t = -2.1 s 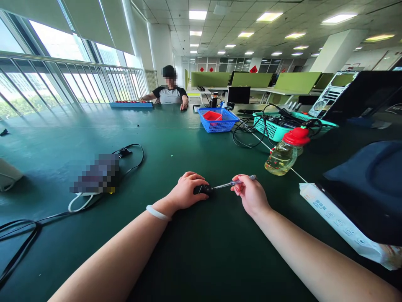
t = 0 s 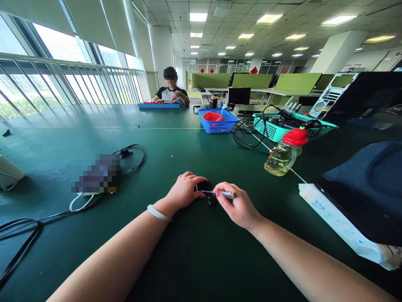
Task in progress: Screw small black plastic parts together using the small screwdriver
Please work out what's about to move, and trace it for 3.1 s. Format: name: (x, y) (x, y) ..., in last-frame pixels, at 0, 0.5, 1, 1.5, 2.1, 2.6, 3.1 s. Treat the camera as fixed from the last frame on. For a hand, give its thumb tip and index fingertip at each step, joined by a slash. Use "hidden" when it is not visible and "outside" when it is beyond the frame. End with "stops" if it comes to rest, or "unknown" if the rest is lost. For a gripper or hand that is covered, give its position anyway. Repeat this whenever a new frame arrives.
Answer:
small screwdriver: (220, 193) (229, 184) (229, 187) (229, 186) (234, 181) (239, 177) (239, 181)
black plastic housing: (204, 187) (203, 188) (201, 188) (201, 183) (203, 188) (209, 202) (170, 224)
left hand: (205, 195)/(206, 181) (205, 195)/(207, 182) (205, 196)/(207, 182) (203, 186)/(207, 175) (194, 179)/(195, 178) (222, 217)/(220, 196) (176, 245)/(178, 232)
right hand: (218, 193)/(214, 196) (228, 180)/(225, 184) (228, 183)/(225, 187) (230, 185)/(225, 185) (237, 178)/(231, 181) (243, 174)/(237, 177) (242, 178)/(236, 180)

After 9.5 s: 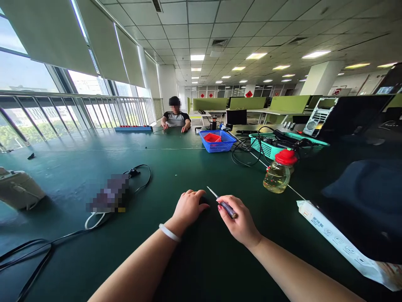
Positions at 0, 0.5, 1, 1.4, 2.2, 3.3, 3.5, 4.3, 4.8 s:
small screwdriver: (222, 202) (218, 220) (214, 228) (214, 229) (216, 225) (212, 228) (218, 221) (217, 217) (219, 215)
right hand: (221, 205)/(217, 202) (215, 219)/(214, 223) (211, 227)/(210, 230) (210, 228)/(210, 232) (213, 224)/(211, 225) (207, 234)/(208, 227) (212, 220)/(211, 219) (213, 220)/(210, 219) (215, 217)/(212, 215)

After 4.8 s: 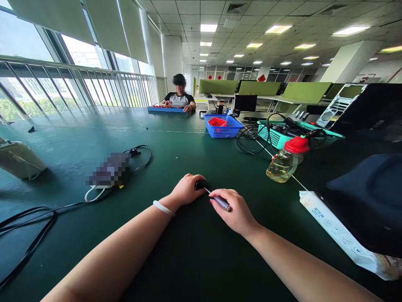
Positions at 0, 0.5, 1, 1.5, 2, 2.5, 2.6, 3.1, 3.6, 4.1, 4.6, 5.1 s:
small screwdriver: (217, 199) (221, 197) (222, 194) (227, 186) (229, 189) (232, 187) (231, 189) (230, 188) (230, 188) (220, 199) (221, 195) (232, 188)
black plastic housing: (201, 185) (202, 186) (202, 185) (202, 185) (204, 188) stops
left hand: (205, 190)/(206, 183) (206, 190)/(206, 181) (205, 191)/(206, 179) (205, 193)/(208, 178) (205, 195)/(211, 180) (205, 196)/(212, 181) (206, 197)/(212, 182) stops
right hand: (213, 200)/(210, 198) (217, 194)/(212, 195) (219, 192)/(213, 191) (224, 186)/(219, 183) (225, 185)/(224, 188) (230, 181)/(228, 188) (228, 182)/(226, 190) (227, 183)/(226, 189) (224, 184)/(224, 191) (217, 197)/(214, 198) (215, 194)/(214, 195) (232, 186)/(228, 188)

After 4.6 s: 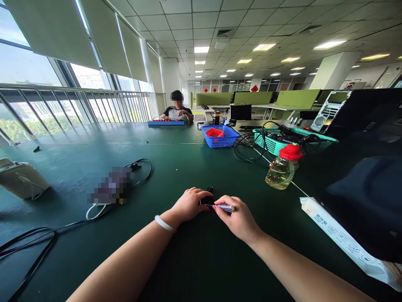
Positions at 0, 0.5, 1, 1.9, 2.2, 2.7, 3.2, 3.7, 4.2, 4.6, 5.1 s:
small screwdriver: (221, 206) (231, 199) (227, 199) (233, 193) (234, 190) (230, 191) (229, 192) (225, 194) (222, 195) (224, 195) (226, 194)
black plastic housing: (207, 201) (205, 201) (206, 202) (204, 198) (196, 191) (195, 194) (206, 204) (201, 199) (201, 197) (201, 199) (201, 205)
left hand: (212, 209)/(213, 196) (210, 209)/(212, 195) (210, 209)/(212, 196) (209, 205)/(211, 192) (199, 191)/(200, 182) (199, 193)/(197, 192) (213, 210)/(213, 199) (205, 202)/(206, 188) (203, 202)/(207, 188) (204, 203)/(207, 195) (206, 211)/(204, 204)
right hand: (215, 205)/(215, 206) (230, 196)/(227, 198) (223, 196)/(223, 200) (233, 190)/(231, 193) (234, 188)/(232, 189) (229, 191)/(227, 191) (227, 191)/(226, 192) (223, 193)/(222, 193) (220, 196)/(219, 197) (223, 194)/(221, 195) (225, 193)/(223, 195)

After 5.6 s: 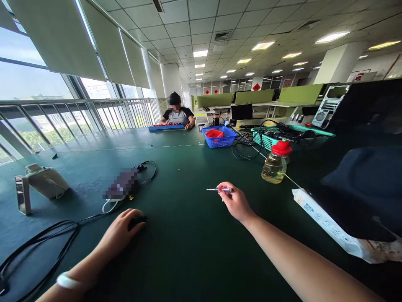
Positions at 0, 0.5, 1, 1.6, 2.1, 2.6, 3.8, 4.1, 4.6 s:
small screwdriver: (220, 190) (220, 191) (216, 195) (217, 197) stops
black plastic housing: (138, 221) (108, 225) (108, 225) (108, 226) (109, 229) (108, 228) (112, 226) stops
left hand: (145, 221)/(144, 216) (105, 209)/(101, 208) (96, 217)/(96, 217) (103, 220)/(101, 221) (106, 222)/(102, 225) (115, 226)/(101, 217) unknown
right hand: (219, 189)/(217, 191) (218, 190)/(217, 192) (216, 194)/(214, 197) (216, 194)/(214, 197) (215, 195)/(214, 198) (215, 195)/(213, 198) (214, 197)/(213, 199) stops

